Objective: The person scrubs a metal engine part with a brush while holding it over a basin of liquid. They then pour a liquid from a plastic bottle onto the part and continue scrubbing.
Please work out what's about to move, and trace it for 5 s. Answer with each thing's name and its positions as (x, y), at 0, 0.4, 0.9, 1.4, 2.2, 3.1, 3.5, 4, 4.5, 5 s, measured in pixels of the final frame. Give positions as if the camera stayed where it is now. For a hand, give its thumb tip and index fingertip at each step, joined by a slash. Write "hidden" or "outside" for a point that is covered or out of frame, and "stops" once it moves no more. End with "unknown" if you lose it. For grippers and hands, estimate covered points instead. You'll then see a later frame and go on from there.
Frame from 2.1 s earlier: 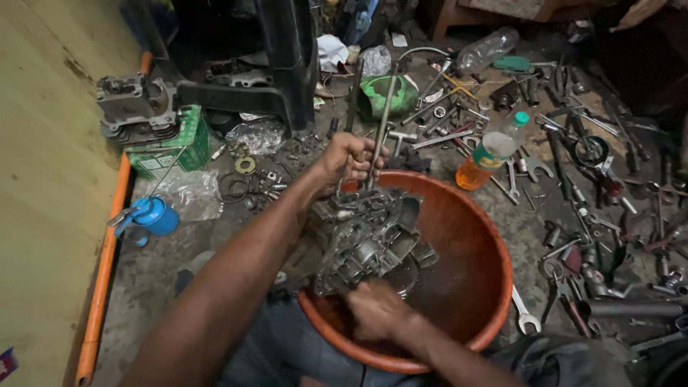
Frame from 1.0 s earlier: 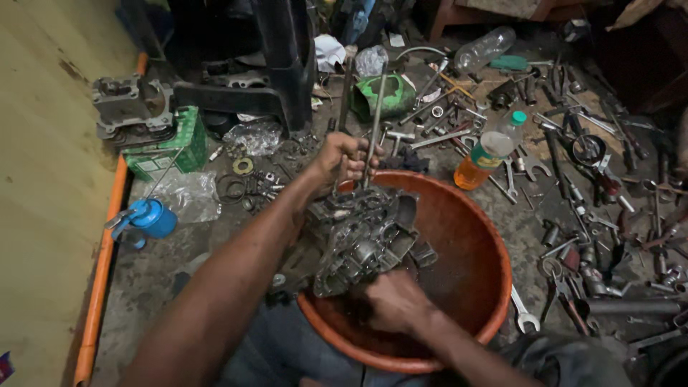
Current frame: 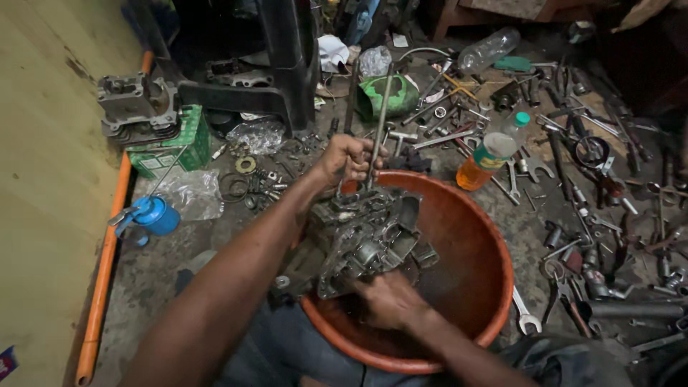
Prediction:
metal engine crankcase with long studs: (363, 241) (364, 242) (366, 242) (358, 239) (347, 211) (374, 241) stops
small dark scrubbing brush: (356, 301) (361, 303) (354, 304) (421, 250) (397, 244) (401, 265) (403, 278) (396, 289) (393, 271) (388, 283)
left hand: (358, 155)/(384, 154) (359, 156)/(384, 155) (361, 157)/(384, 154) (360, 154)/(385, 152) (348, 123)/(370, 111) (316, 162)/(338, 160) (321, 166)/(343, 160) stops
right hand: (371, 315)/(352, 278) (375, 320)/(357, 288) (376, 323)/(353, 296) (430, 264)/(436, 249) (405, 251)/(396, 235) (392, 275)/(372, 254) (391, 289)/(386, 274) (403, 310)/(383, 291) (414, 300)/(393, 273) (401, 296)/(384, 278)

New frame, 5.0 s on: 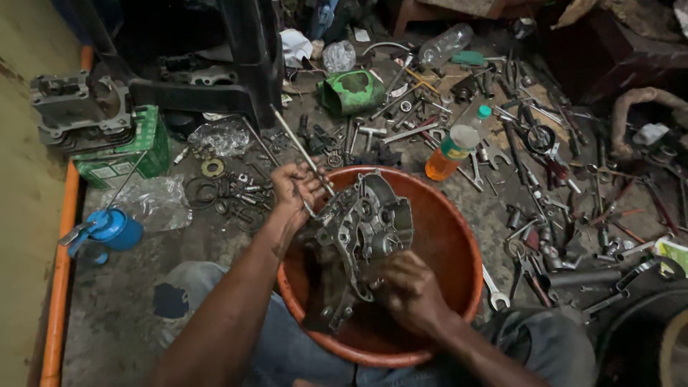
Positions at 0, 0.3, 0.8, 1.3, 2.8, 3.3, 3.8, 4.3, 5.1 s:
metal engine crankcase with long studs: (356, 239) (354, 239) (354, 237) (352, 235) (352, 239) (356, 237) (356, 235) (357, 238) (336, 226)
small dark scrubbing brush: (374, 277) (379, 261) (379, 219) (386, 229) (400, 224) (396, 221) (399, 218) (402, 218) (388, 242)
left hand: (299, 169)/(318, 159) (299, 169)/(317, 160) (300, 167)/(318, 160) (298, 171)/(314, 159) (295, 171)/(316, 160) (299, 169)/(318, 162) (306, 173)/(322, 160) (307, 169)/(326, 159) (350, 148)/(354, 140)
right hand: (387, 288)/(371, 273) (402, 266)/(385, 251) (394, 227)/(381, 213) (385, 233)/(376, 220) (398, 226)/(403, 222) (394, 228)/(399, 226) (399, 220)/(407, 217) (407, 219)/(411, 215) (388, 254)/(387, 245)

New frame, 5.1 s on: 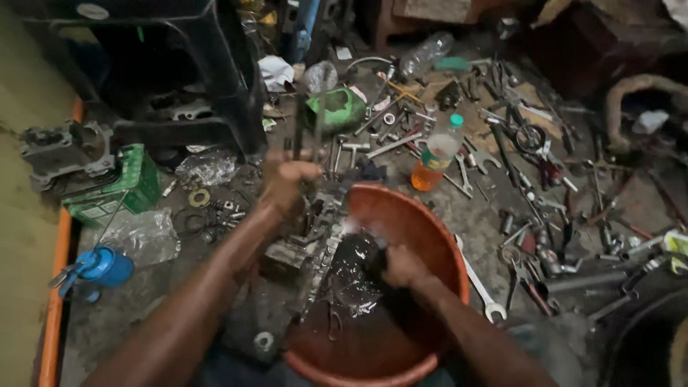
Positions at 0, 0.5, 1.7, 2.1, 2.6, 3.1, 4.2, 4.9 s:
metal engine crankcase with long studs: (304, 256) (316, 278) (316, 254) (319, 251) (324, 248) (327, 245) (318, 249) (316, 249)
small dark scrubbing brush: (378, 261) (362, 261) (368, 252) (364, 250) (367, 253) (403, 274) (365, 253) (369, 255)
left hand: (312, 175)/(319, 165) (309, 188)/(327, 173) (312, 157)/(329, 157) (336, 153)/(343, 157) (352, 153)/(355, 156) (353, 148)/(355, 157) (326, 154)/(341, 153) (315, 155)/(332, 155)
right hand: (378, 274)/(378, 264) (366, 261)/(377, 234) (378, 268)/(378, 270) (383, 263)/(365, 242) (376, 268)/(379, 266) (422, 275)/(421, 274) (371, 275)/(371, 271) (366, 289)/(369, 276)

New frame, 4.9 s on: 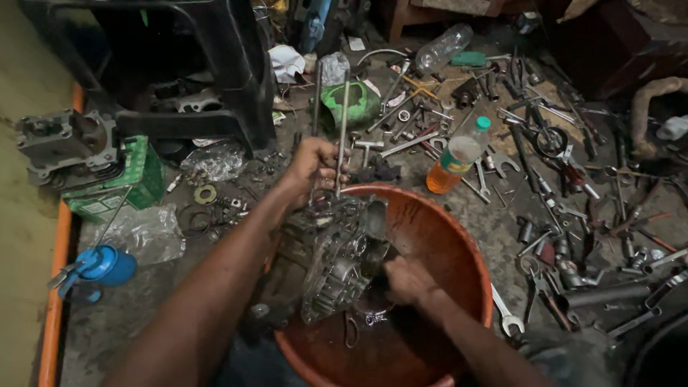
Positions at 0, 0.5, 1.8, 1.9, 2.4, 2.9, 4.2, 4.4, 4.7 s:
small dark scrubbing brush: (382, 261) (379, 261) (375, 289) (379, 291) (374, 289) (353, 291) (346, 264) (344, 271) (355, 268)
right hand: (379, 297)/(382, 282) (393, 294)/(380, 278) (394, 300)/(363, 277) (401, 286)/(370, 269) (386, 299)/(353, 275) (366, 310)/(340, 277) (363, 280)/(350, 268) (358, 283)/(338, 265) (364, 277)/(346, 262)

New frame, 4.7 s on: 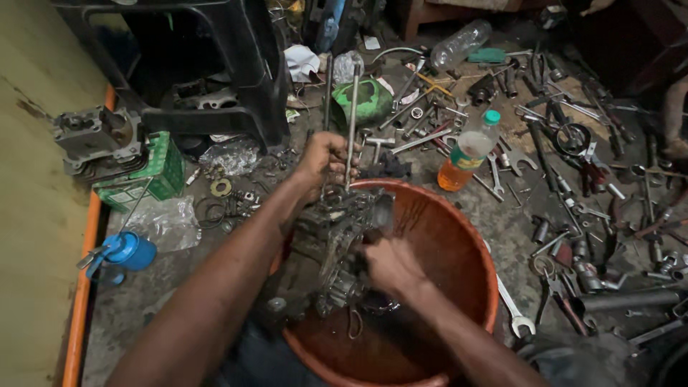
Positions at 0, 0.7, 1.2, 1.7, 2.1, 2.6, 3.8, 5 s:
metal engine crankcase with long studs: (337, 248) (347, 261) (362, 257) (362, 263) (364, 262) (373, 256) (389, 228) (386, 243)
small dark scrubbing brush: (360, 259) (419, 250) (439, 243) hidden hidden hidden hidden hidden
large silver open-ended wrench: (505, 295) (505, 295) (505, 295) (496, 275) (489, 259) (481, 241) (492, 184) (485, 194)
left hand: (338, 147)/(353, 150) (363, 182)/(384, 178) (320, 174)/(354, 158) (335, 200)/(372, 185) (337, 194)/(374, 179) (339, 188)/(374, 171) (325, 219)/(350, 171) (409, 206)/(379, 147)
right hand: (369, 269)/(353, 254) (425, 259)/(431, 252) (437, 241)/(448, 242) (505, 271)/(509, 273) (505, 268)/(512, 271) (469, 240)/(481, 224) (474, 198)/(470, 182) (481, 184)/(478, 191)

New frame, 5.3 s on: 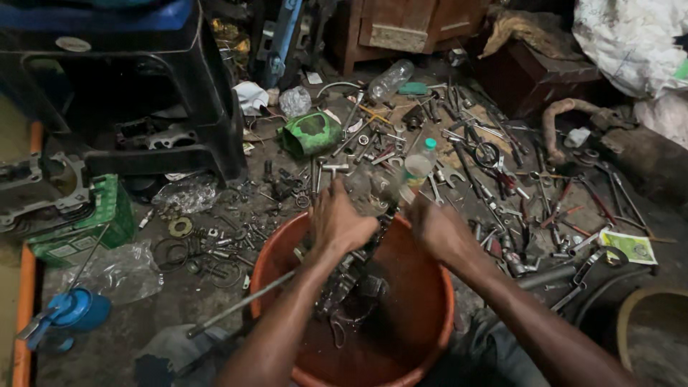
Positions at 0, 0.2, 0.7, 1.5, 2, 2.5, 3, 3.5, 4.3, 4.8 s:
right hand: (409, 206)/(411, 211) (413, 204)/(415, 213) (405, 209)/(408, 216) (406, 206)/(412, 221) (418, 194)/(418, 208) (415, 211)/(418, 216) (413, 212)/(417, 227) (423, 203)/(428, 215) (421, 214)/(429, 227) (416, 212)/(424, 220)

